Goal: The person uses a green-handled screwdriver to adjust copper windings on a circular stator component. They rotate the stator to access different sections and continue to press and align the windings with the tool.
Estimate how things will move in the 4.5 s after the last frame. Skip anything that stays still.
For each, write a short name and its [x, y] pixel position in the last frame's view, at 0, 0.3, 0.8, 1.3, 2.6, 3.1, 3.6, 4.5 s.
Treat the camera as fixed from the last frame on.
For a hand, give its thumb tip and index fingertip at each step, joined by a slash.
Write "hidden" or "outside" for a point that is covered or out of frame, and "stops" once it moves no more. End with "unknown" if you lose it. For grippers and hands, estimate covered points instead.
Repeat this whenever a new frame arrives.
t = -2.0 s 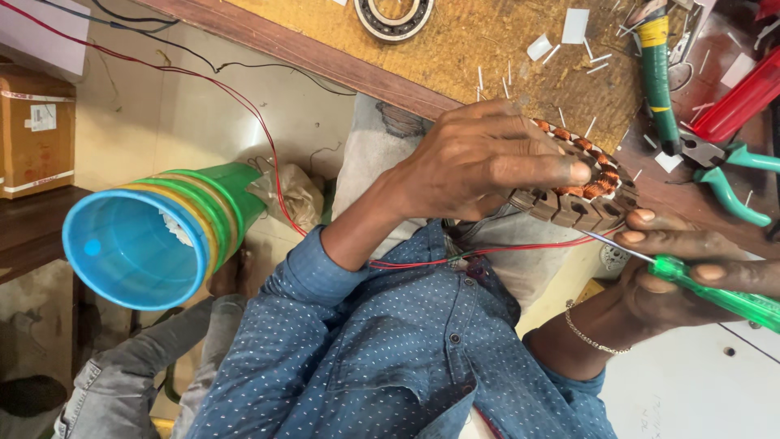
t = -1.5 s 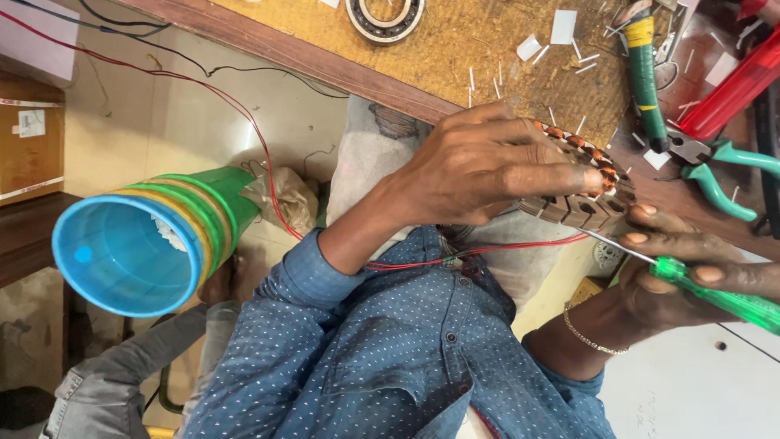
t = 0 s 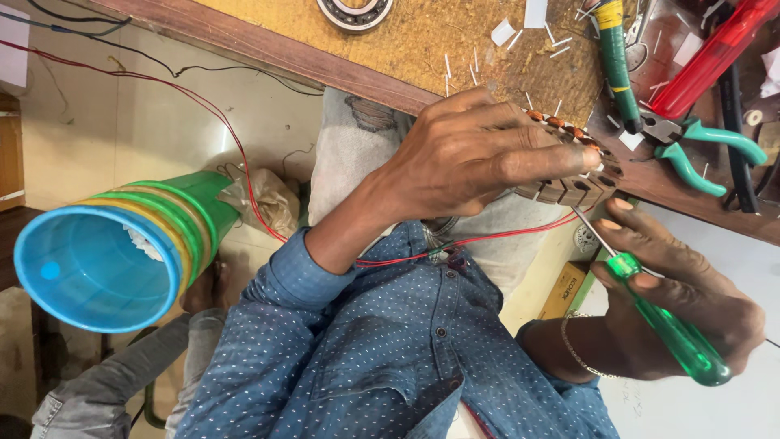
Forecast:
circular stator with copper windings: [557, 165] [556, 163] [554, 164] [555, 149] [549, 159] [541, 145] [535, 127] [538, 139]
green-handled screwdriver: [643, 294] [631, 297] [635, 299] [652, 264] [663, 263] [620, 254] [567, 227] [646, 253]
left hand: [522, 162]/[593, 154] [523, 161]/[588, 153] [532, 166]/[581, 164] [509, 148]/[561, 124] [519, 157]/[563, 144] [487, 152]/[528, 110] [487, 135]/[508, 85] [487, 148]/[520, 96]
right hand: [591, 264]/[631, 263] [590, 258]/[619, 277] [584, 270]/[659, 272] [629, 262]/[680, 247] [598, 238]/[636, 226] [587, 230]/[631, 223] [570, 230]/[567, 216] [623, 256]/[667, 243]

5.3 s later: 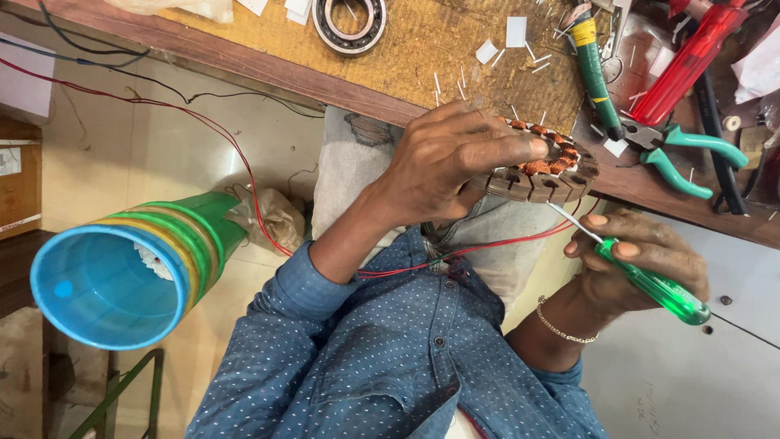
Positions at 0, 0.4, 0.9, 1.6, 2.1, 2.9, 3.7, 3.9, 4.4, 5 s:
green-handled screwdriver: [626, 263] [629, 264] [628, 270] [654, 265] [664, 258] [656, 274] [640, 273] [610, 276] [640, 272] [616, 258]
left hand: [491, 167]/[536, 144] [501, 170]/[541, 148] [493, 161]/[538, 142] [514, 175]/[555, 152] [517, 176]/[575, 156] [518, 177]/[569, 165] [514, 179]/[551, 161] [503, 171]/[543, 152] [482, 160]/[522, 116] [477, 158]/[520, 123]
right hand: [605, 253]/[632, 240] [593, 252]/[621, 235] [577, 272]/[599, 245] [614, 255]/[649, 233] [609, 243]/[647, 223] [610, 261]/[624, 230] [579, 237]/[624, 238] [554, 238]/[597, 244] [638, 259]/[654, 246] [570, 226]/[609, 234]

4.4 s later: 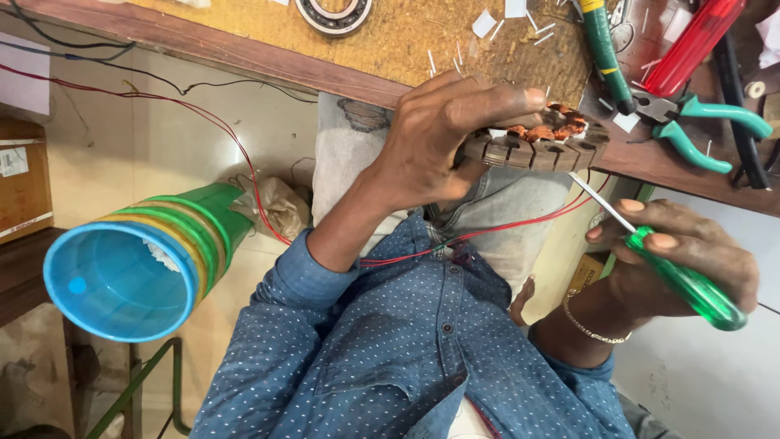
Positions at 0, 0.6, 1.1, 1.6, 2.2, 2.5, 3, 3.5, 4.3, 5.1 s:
circular stator with copper windings: [537, 139] [535, 136] [530, 136] [523, 119] [525, 109] [526, 98] [532, 95] [539, 102] [544, 108] [549, 108]
green-handled screwdriver: [653, 252] [627, 239] [608, 239] [603, 202] [597, 182] [566, 178] [632, 200] [672, 151] [687, 154] [688, 154]
left hand: [483, 139]/[523, 90] [478, 137]/[521, 97] [471, 142]/[512, 97] [479, 134]/[503, 64] [494, 126]/[493, 42] [498, 119]/[488, 25] [506, 111]/[496, 13] [515, 113]/[517, 22] [522, 121]/[539, 19] [517, 118]/[547, 24]
right hand: [651, 239]/[668, 225] [577, 206]/[619, 214] [560, 211]/[599, 214] [582, 193]/[603, 186] [584, 191]/[598, 174] [559, 186]/[565, 179] [630, 221]/[646, 174] [659, 172]/[669, 126] [668, 170]/[677, 126] [672, 171]/[686, 127]

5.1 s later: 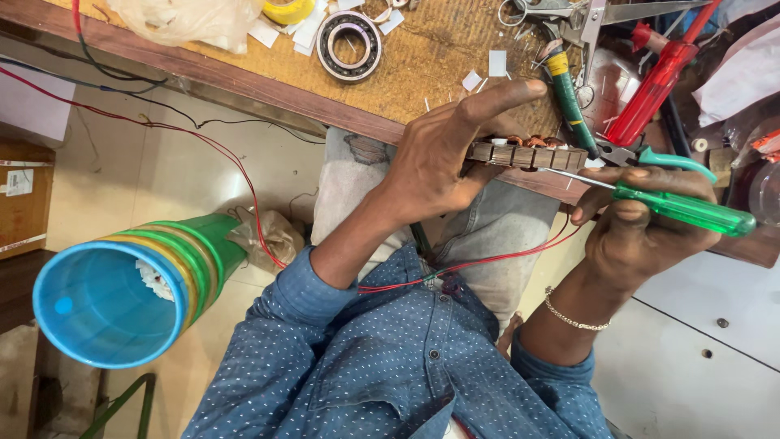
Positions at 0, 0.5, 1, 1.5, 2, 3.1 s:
circular stator with copper windings: [526, 155] [527, 156] [530, 147] [540, 129] [544, 112] [526, 107]
green-handled screwdriver: [645, 198] [639, 190] [594, 225] [686, 196] [679, 169] [673, 218]
left hand: [501, 163]/[521, 89] [500, 161]/[523, 91] [507, 157]/[524, 77] [527, 144]/[530, 44] [527, 124]/[504, 12] [509, 134]/[485, 19]
right hand: [631, 211]/[643, 175] [631, 209]/[638, 174] [565, 233]/[572, 204] [687, 217]/[698, 173] [670, 182]/[686, 143] [670, 237]/[680, 198]

